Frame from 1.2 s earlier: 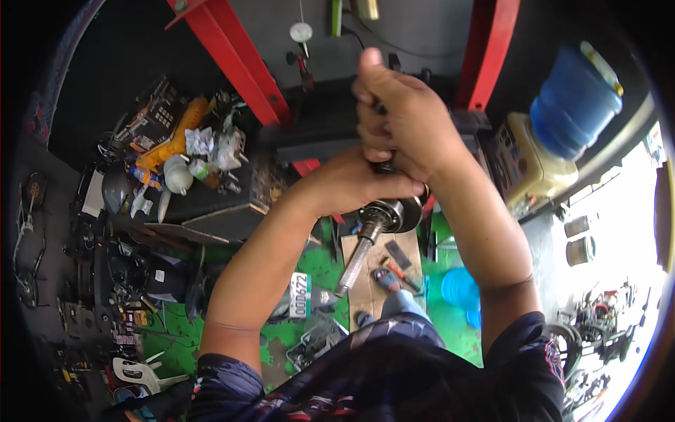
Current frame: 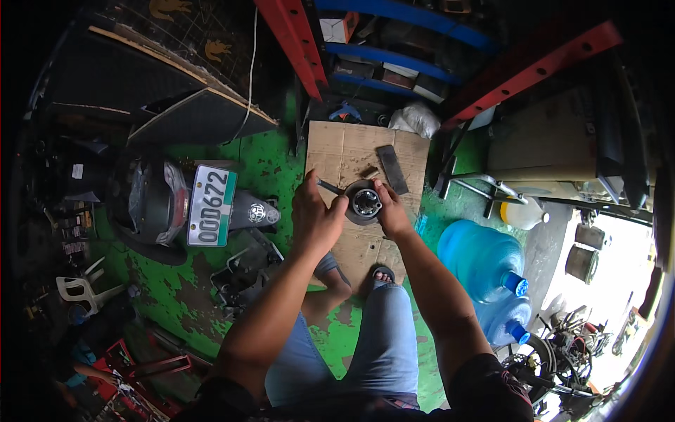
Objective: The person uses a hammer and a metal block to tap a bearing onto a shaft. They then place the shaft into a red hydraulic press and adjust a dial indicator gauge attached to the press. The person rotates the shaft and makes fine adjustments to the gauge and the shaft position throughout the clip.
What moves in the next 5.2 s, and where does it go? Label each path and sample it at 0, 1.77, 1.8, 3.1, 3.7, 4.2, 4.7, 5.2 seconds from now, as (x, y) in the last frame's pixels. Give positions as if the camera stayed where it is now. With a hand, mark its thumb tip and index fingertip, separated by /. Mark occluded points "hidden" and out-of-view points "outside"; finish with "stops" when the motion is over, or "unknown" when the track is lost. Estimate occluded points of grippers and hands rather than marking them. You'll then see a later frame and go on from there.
steel crankshaft with bearing and connecting rod: (364, 202) (352, 162) (352, 162) (348, 162) (350, 161) (348, 163) (367, 155) (366, 152)
orange-handled hammer: (377, 184) (377, 184) (377, 184) (387, 194) (386, 180) (439, 184) (405, 176) (403, 189)
flat dark rectangular metal block: (391, 169) (373, 166) (372, 166) (365, 168) stops
left hand: (349, 193)/(328, 176) (353, 149)/(341, 153) (353, 149)/(341, 154) (347, 149)/(336, 155) (349, 148)/(338, 154) (347, 150)/(337, 156) (334, 162)/(325, 170) (323, 189)/(318, 198)
right hand: (378, 181)/(368, 185) (372, 165)/(372, 163) (371, 165)/(372, 163) (389, 205)/(395, 204) (389, 182)/(389, 195) (437, 187)/(418, 184) (407, 188)/(410, 196) (358, 140)/(366, 130)

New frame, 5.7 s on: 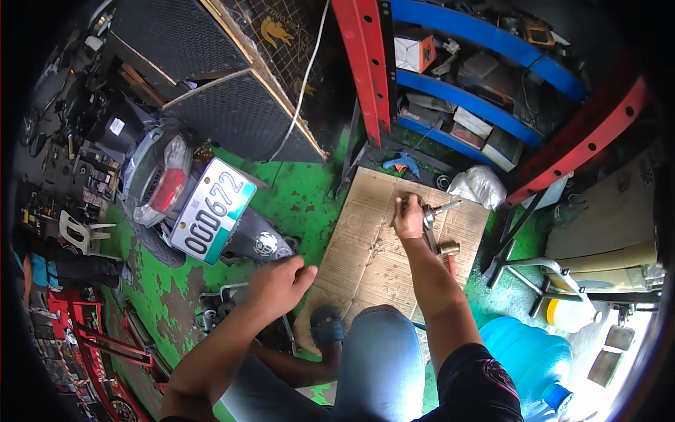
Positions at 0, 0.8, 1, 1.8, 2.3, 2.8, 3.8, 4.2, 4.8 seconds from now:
steel crankshaft with bearing and connecting rod: (425, 214) (576, 39) hidden hidden hidden hidden hidden hidden hidden
left hand: (315, 270)/(299, 275) (243, 208)/(313, 261) unknown

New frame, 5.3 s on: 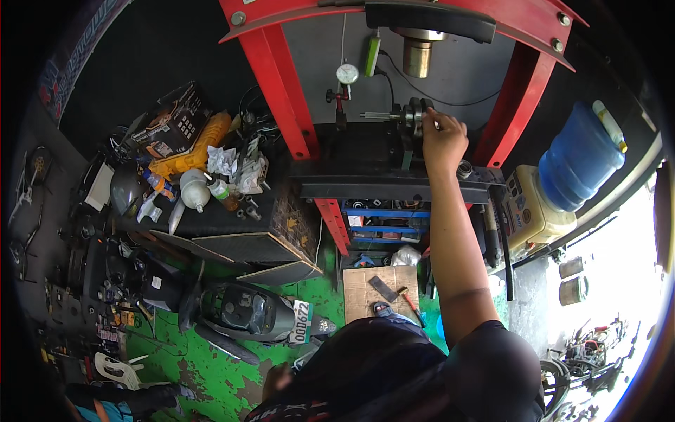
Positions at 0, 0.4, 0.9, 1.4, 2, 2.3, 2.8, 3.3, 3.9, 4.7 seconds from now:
left hand: (292, 377)/(289, 364) (290, 372)/(284, 362) (278, 362)/(279, 369) (284, 359)/(281, 363) (287, 361)/(283, 362) (289, 359)/(285, 360) (289, 357)/(286, 359) (290, 355)/(290, 358) (293, 356)/(293, 360) (298, 359)/(301, 365)

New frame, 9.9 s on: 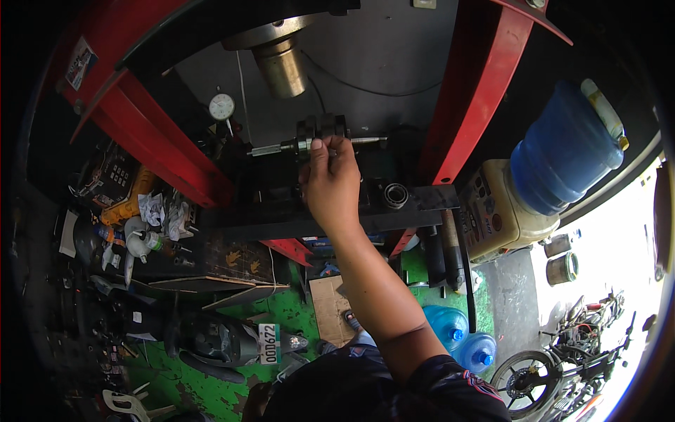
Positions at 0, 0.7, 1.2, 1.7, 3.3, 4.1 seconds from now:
steel crankshaft with bearing and connecting rod: (322, 135) (320, 137) (322, 136) (317, 137) (317, 141) (312, 145)
right hand: (314, 141)/(315, 147) (313, 143)/(314, 149) (314, 140)/(316, 147) (312, 143)/(314, 150) (323, 139)/(324, 147) (327, 121)/(329, 132)

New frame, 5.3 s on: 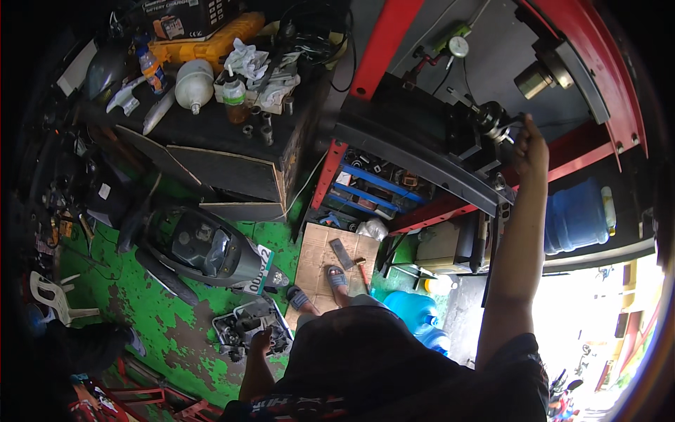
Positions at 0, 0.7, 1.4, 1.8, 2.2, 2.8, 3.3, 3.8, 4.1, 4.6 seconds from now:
left hand: (270, 326)/(271, 334) (272, 333)/(275, 338) (270, 335)/(272, 339) (269, 333)/(272, 340) (269, 333)/(272, 340) (270, 332)/(272, 340) (268, 334)/(270, 339) (268, 338)/(269, 341) (264, 338)/(265, 339) (257, 337)/(260, 342)

